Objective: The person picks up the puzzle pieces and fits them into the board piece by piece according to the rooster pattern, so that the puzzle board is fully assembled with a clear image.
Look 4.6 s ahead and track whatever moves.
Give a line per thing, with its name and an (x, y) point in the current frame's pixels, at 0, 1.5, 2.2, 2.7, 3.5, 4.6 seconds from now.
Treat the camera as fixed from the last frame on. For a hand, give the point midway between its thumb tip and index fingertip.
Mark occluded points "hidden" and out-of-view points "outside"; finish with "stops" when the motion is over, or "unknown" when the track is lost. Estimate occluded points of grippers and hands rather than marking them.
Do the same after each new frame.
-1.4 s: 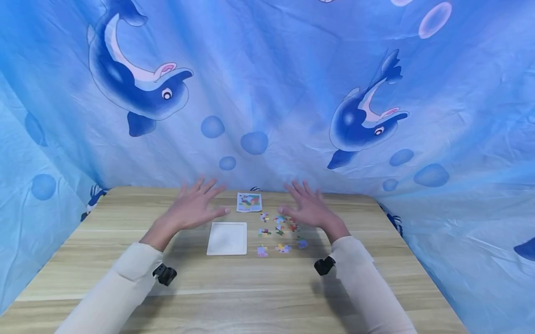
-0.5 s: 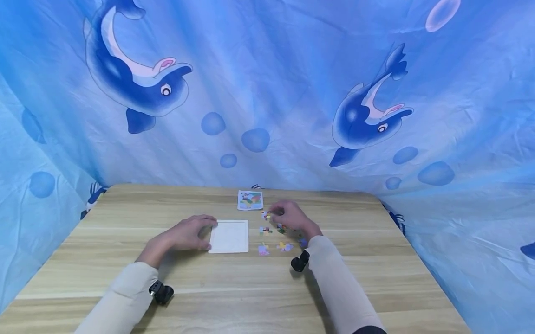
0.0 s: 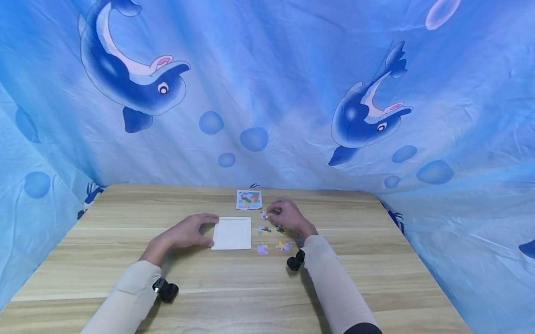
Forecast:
rooster head puzzle piece: (264, 215) (225, 222) stops
right hand: (263, 217) (223, 224) (222, 224) (251, 216) (279, 217) (273, 213)

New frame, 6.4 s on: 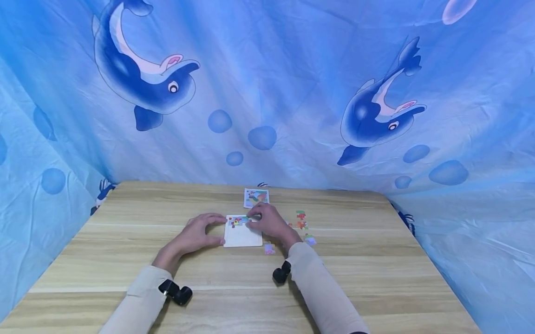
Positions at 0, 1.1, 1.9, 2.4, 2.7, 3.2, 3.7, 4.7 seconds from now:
green and red corner puzzle piece: (301, 214) hidden (302, 215) (301, 214) (299, 214) (285, 213) (270, 215) (254, 220)
right hand: (241, 222) (274, 215) (300, 217) (300, 216) (298, 215) (283, 212) (268, 214) (252, 222)

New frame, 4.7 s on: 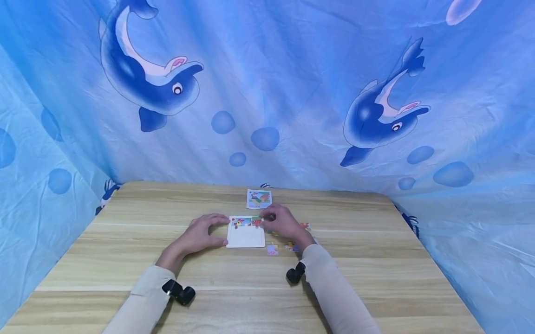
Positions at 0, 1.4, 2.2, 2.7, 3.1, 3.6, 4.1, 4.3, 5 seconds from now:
green and blue edge puzzle piece: hidden hidden (273, 230) (272, 230) (273, 230) (271, 227) (256, 228) (249, 229) (237, 231)
right hand: (255, 222) (260, 221) (272, 232) (271, 233) (272, 233) (269, 230) (254, 228) (247, 229) (234, 232)

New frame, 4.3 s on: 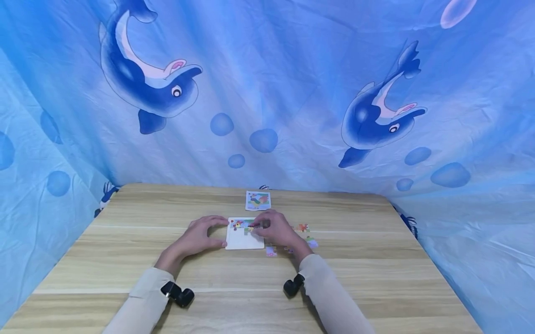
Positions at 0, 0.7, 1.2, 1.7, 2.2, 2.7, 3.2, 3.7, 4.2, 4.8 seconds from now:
green and blue edge puzzle piece: (248, 230) (236, 233) stops
right hand: (246, 231) (233, 233) (232, 234) (232, 234) (232, 234) (232, 235) (233, 235) (253, 227) (288, 229) (289, 232)

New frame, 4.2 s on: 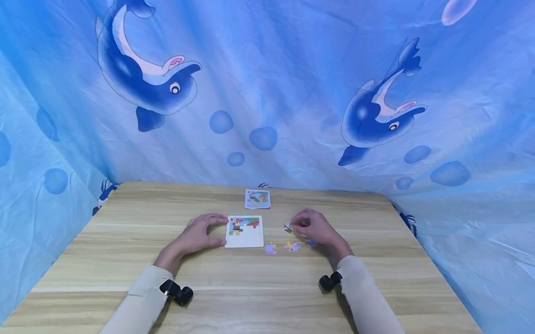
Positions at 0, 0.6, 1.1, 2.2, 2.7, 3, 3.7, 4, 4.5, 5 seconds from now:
dark green multicolored puzzle piece: (288, 227) (288, 228) (288, 228) (279, 223) (264, 226) (255, 229) (245, 231) stops
right hand: (287, 228) (288, 230) (287, 230) (279, 225) (263, 228) (254, 231) (243, 231) stops

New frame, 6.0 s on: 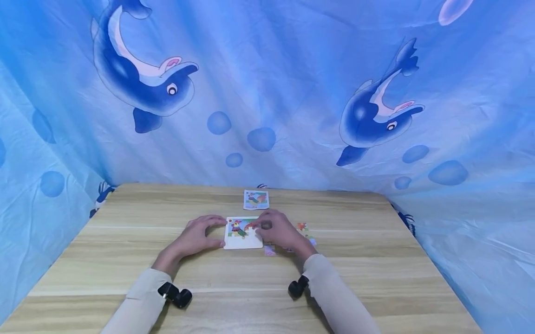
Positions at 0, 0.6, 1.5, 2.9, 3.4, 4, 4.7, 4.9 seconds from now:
orange rooster tail puzzle piece: (302, 226) (302, 226) (302, 226) (277, 226) (261, 228) (253, 230) stops
right hand: (250, 230) (297, 226) (301, 228) (278, 229) (262, 230) (252, 231) stops

